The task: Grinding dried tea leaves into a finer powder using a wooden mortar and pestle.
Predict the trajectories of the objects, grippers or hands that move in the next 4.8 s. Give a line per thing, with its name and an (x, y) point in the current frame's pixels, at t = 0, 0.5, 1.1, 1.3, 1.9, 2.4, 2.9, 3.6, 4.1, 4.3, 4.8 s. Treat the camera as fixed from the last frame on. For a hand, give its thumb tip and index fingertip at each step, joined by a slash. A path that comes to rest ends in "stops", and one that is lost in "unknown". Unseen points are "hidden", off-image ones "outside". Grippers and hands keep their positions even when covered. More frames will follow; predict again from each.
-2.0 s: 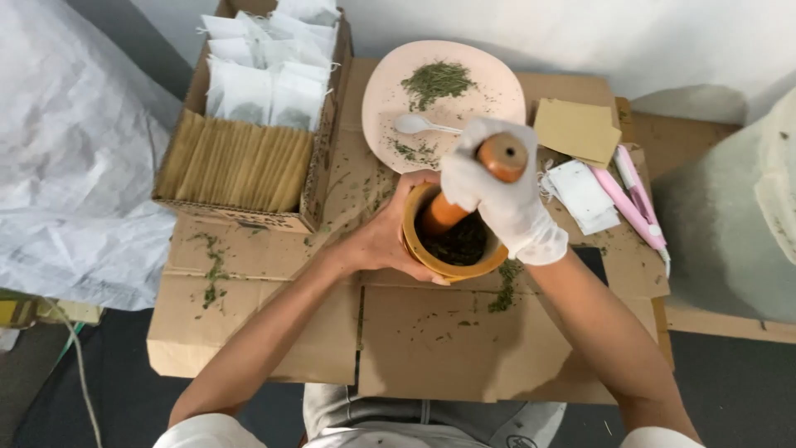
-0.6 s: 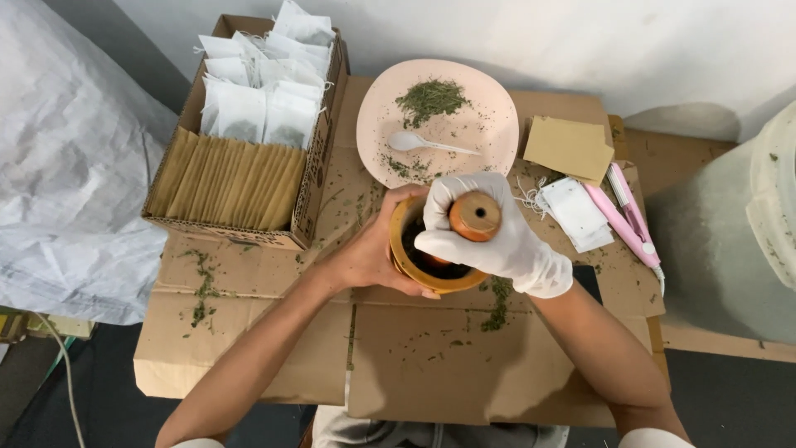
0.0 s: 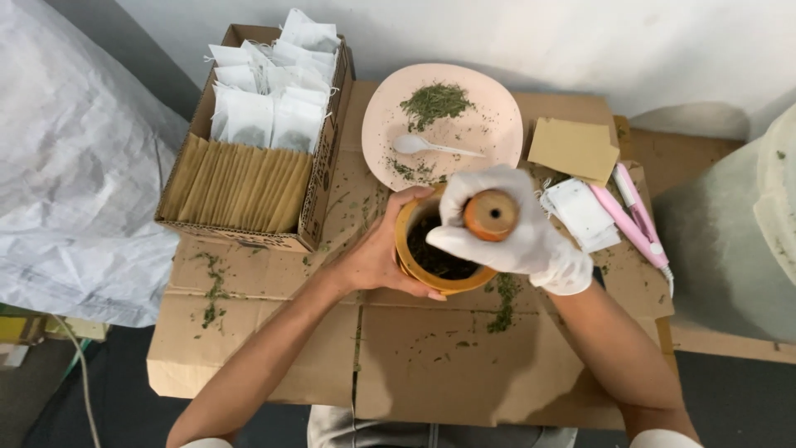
wooden pestle: (476, 229) (477, 211) (479, 253) (476, 215) (446, 222) (456, 227) (467, 237) (437, 226) (440, 217) (479, 229) (498, 225)
left hand: (444, 297)/(436, 190) (445, 299)/(435, 192) (435, 302)/(441, 202) (444, 313)/(447, 213) (427, 305)/(429, 208) (429, 305)/(429, 211) (438, 309)/(441, 179) (426, 307)/(438, 207) (425, 311)/(441, 194) (429, 309)/(443, 197) (437, 302)/(451, 196)
right hand: (430, 237)/(455, 234) (439, 215)/(461, 214) (458, 268)/(482, 266) (426, 220)/(452, 222) (396, 209)/(423, 219) (406, 214)/(432, 229) (428, 215)/(454, 236) (388, 213)/(416, 227) (394, 214)/(420, 213) (458, 182)/(478, 194) (476, 203)/(493, 219)

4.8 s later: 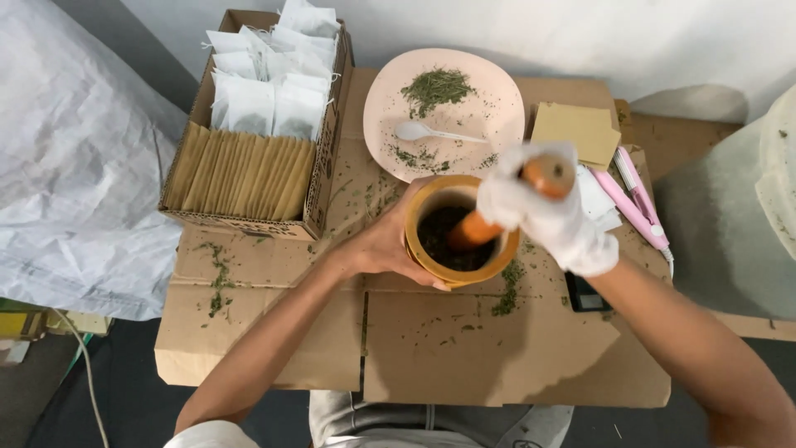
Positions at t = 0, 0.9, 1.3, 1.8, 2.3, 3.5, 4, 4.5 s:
wooden pestle: (505, 207) (498, 226) (480, 236) (497, 223) (494, 239) (494, 197) (498, 213) (508, 231)
right hand: (483, 185)/(499, 201) (460, 197)/(478, 211) (449, 222)/(464, 216) (461, 227)/(473, 235) (503, 176)/(521, 196) (452, 174)/(461, 186) (450, 229)/(466, 241) (485, 217)/(505, 239)

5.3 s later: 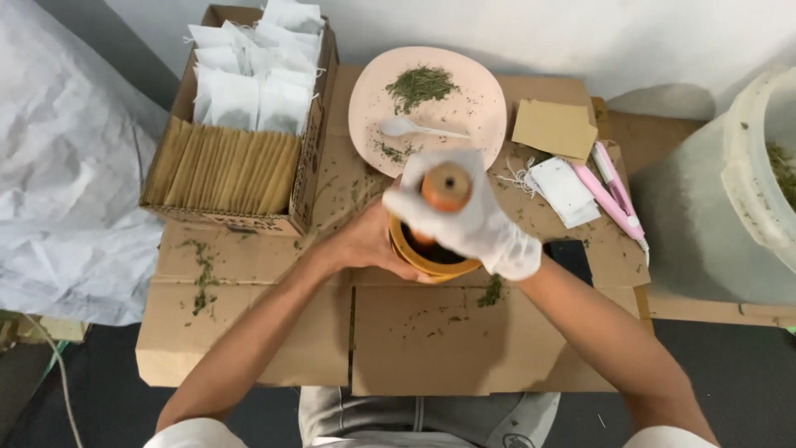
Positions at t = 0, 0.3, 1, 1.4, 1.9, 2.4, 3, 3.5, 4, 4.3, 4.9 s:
wooden pestle: (434, 210) (465, 211) (469, 207) (478, 191) (473, 206) (480, 215) (482, 207) (479, 204) (498, 203) (480, 203) (495, 195)
left hand: (425, 286)/(442, 196) (433, 289)/(441, 185) stops
right hand: (386, 195)/(418, 220) (414, 208)/(436, 221) (440, 188)/(460, 195) (461, 178)/(476, 186) (448, 188)/(464, 195) (463, 211)/(479, 216) (459, 206)/(474, 208) (451, 193)/(466, 195) (465, 199)/(481, 199) (439, 182)/(455, 183) (453, 189)/(467, 186)

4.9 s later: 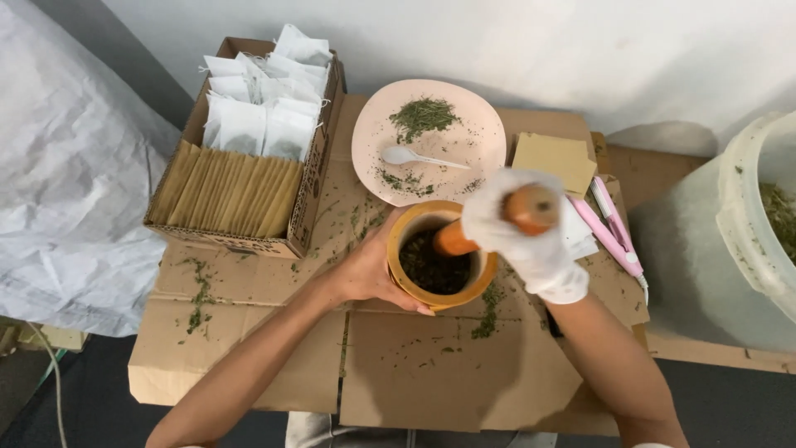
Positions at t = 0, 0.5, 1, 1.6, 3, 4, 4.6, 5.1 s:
wooden pestle: (489, 225) (454, 229) (453, 253) (473, 223) (457, 252) (461, 245) (457, 240) (465, 234)
right hand: (448, 217)/(462, 215) (434, 237)/(457, 238) (406, 248)/(427, 256) (441, 203)/(458, 200) (417, 260)/(439, 263) (428, 240)/(442, 241) (407, 231)/(431, 249) (430, 208)/(445, 232)

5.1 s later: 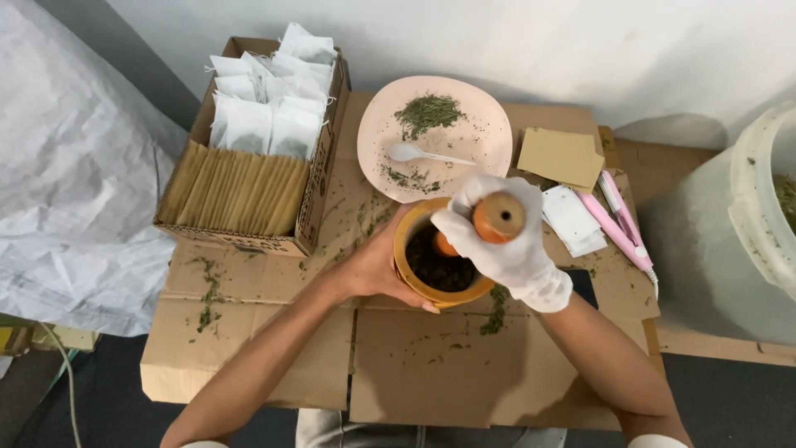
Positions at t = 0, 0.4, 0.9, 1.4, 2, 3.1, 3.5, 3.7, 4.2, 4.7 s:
wooden pestle: (473, 230) (472, 236) (465, 256) (482, 256) (474, 251) (461, 223) (474, 223) (471, 250) (479, 232) (487, 252)
right hand: (437, 206)/(453, 229) (426, 223)/(447, 239) (421, 259)/(446, 267) (435, 232)/(453, 243) (425, 262)/(450, 274) (421, 209)/(446, 231) (438, 206)/(463, 229) (442, 263)/(463, 267) (457, 226)/(464, 244) (439, 225)/(454, 230)

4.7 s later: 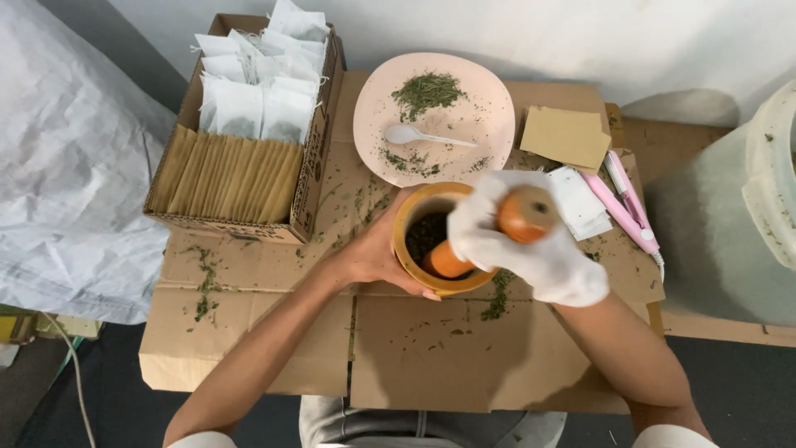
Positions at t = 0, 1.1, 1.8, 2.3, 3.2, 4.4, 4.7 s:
wooden pestle: (486, 238) (475, 232) (481, 214) (455, 222) (477, 239) (509, 215) (507, 207)
right hand: (436, 209)/(452, 215) (430, 224)/(458, 240) (435, 208)/(471, 227) (424, 224)/(447, 230) (444, 222)/(461, 234) (464, 222)/(473, 229) (465, 202)/(471, 208)

